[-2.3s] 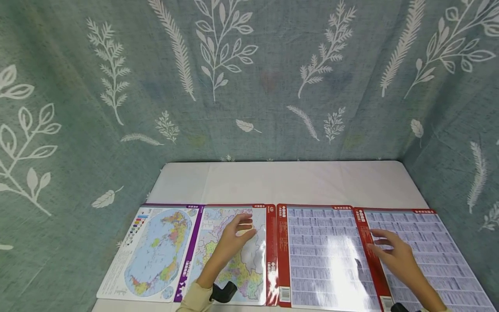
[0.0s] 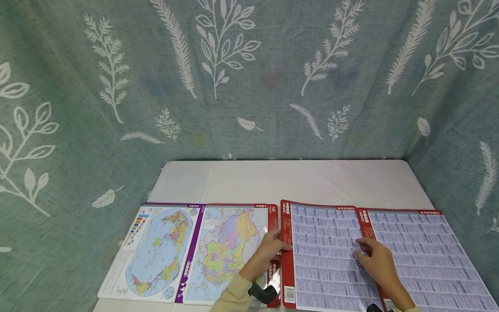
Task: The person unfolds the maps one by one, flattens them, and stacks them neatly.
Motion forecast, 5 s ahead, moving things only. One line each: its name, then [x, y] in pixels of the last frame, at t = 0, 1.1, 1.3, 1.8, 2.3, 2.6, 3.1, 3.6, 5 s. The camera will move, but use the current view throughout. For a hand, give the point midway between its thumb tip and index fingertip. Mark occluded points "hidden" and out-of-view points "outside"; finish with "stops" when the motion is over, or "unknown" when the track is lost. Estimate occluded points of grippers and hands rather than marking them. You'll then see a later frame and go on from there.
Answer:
red-edged folding history map with text panels: [330, 255] [315, 251] [312, 250] [304, 250] [303, 250] [302, 249] [301, 247] [300, 243] [300, 239]
left hand: [281, 237] [267, 235] [263, 235] [256, 235] [255, 238] [254, 239] [253, 237] [251, 234] [243, 229]
right hand: [346, 246] [346, 245] [344, 246] [336, 249] [334, 254] [335, 254] [335, 252] [335, 248] [340, 242]

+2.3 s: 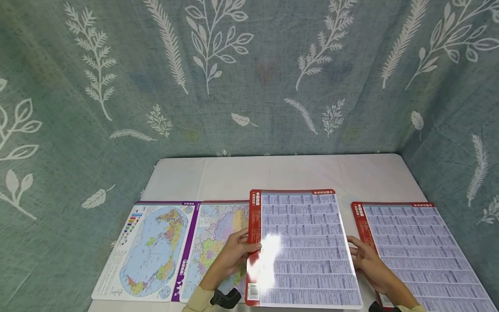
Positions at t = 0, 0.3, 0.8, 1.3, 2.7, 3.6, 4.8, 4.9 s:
red-edged folding history map with text panels: [299, 246] [298, 245] [297, 243] [296, 239] [296, 236] stops
left hand: [251, 235] [250, 236] [249, 235] [247, 232] [239, 227] [235, 229] [229, 230] [228, 229]
right hand: [330, 249] [330, 249] [331, 247] [331, 244] [336, 237] [340, 239] stops

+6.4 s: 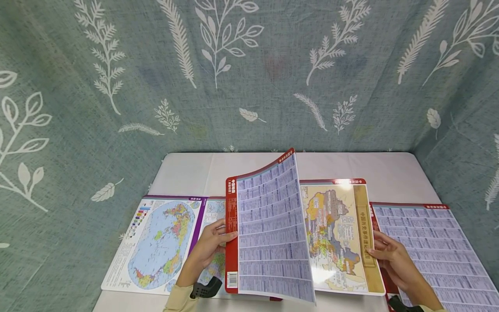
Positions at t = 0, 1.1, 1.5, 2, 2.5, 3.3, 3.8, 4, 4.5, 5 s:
red-edged folding history map with text panels: [301, 231] [294, 227] [287, 222] [280, 217] [277, 212] [277, 202] [278, 193] [278, 189] [278, 183] [280, 177]
left hand: [228, 225] [219, 226] [213, 225] [206, 225] [203, 223] [197, 213] [195, 206] [195, 202] [194, 196] [192, 187]

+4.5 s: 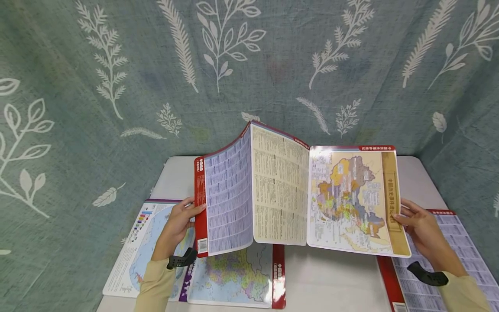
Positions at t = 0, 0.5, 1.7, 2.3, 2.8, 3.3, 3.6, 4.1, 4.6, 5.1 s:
red-edged folding history map with text panels: [281, 188] [282, 182] [287, 173] [290, 168] [296, 166] [296, 170] [297, 177] [293, 185] stops
left hand: [195, 201] [193, 191] [189, 179] [185, 169] [187, 169] [188, 170] [188, 174] [189, 184] stops
right hand: [384, 204] [386, 197] [390, 186] [391, 176] unknown

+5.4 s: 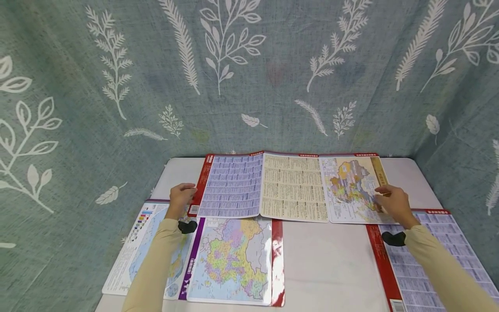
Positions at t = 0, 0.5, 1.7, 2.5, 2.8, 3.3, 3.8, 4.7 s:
left hand: [187, 187] [187, 188] [183, 199] [179, 212] [174, 219] [177, 231] [185, 238] [190, 241]
right hand: [365, 193] [357, 198] [339, 208] [323, 219] [317, 222] [304, 230] [287, 239] [277, 247]

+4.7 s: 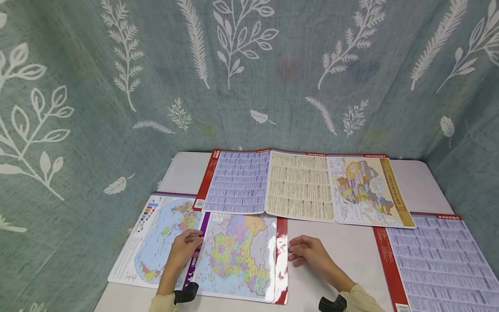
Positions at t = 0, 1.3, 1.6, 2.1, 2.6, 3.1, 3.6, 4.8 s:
colorful China map with red border: [242, 250] [243, 261] [242, 269] [240, 275] [241, 276] [245, 270] [251, 259] [255, 238]
left hand: [194, 235] [196, 240] [197, 247] [192, 256] [189, 261] [192, 254] [196, 243] [198, 226]
right hand: [281, 245] [276, 255] [275, 257] [276, 261] [279, 266] [284, 262] [288, 251] [293, 232]

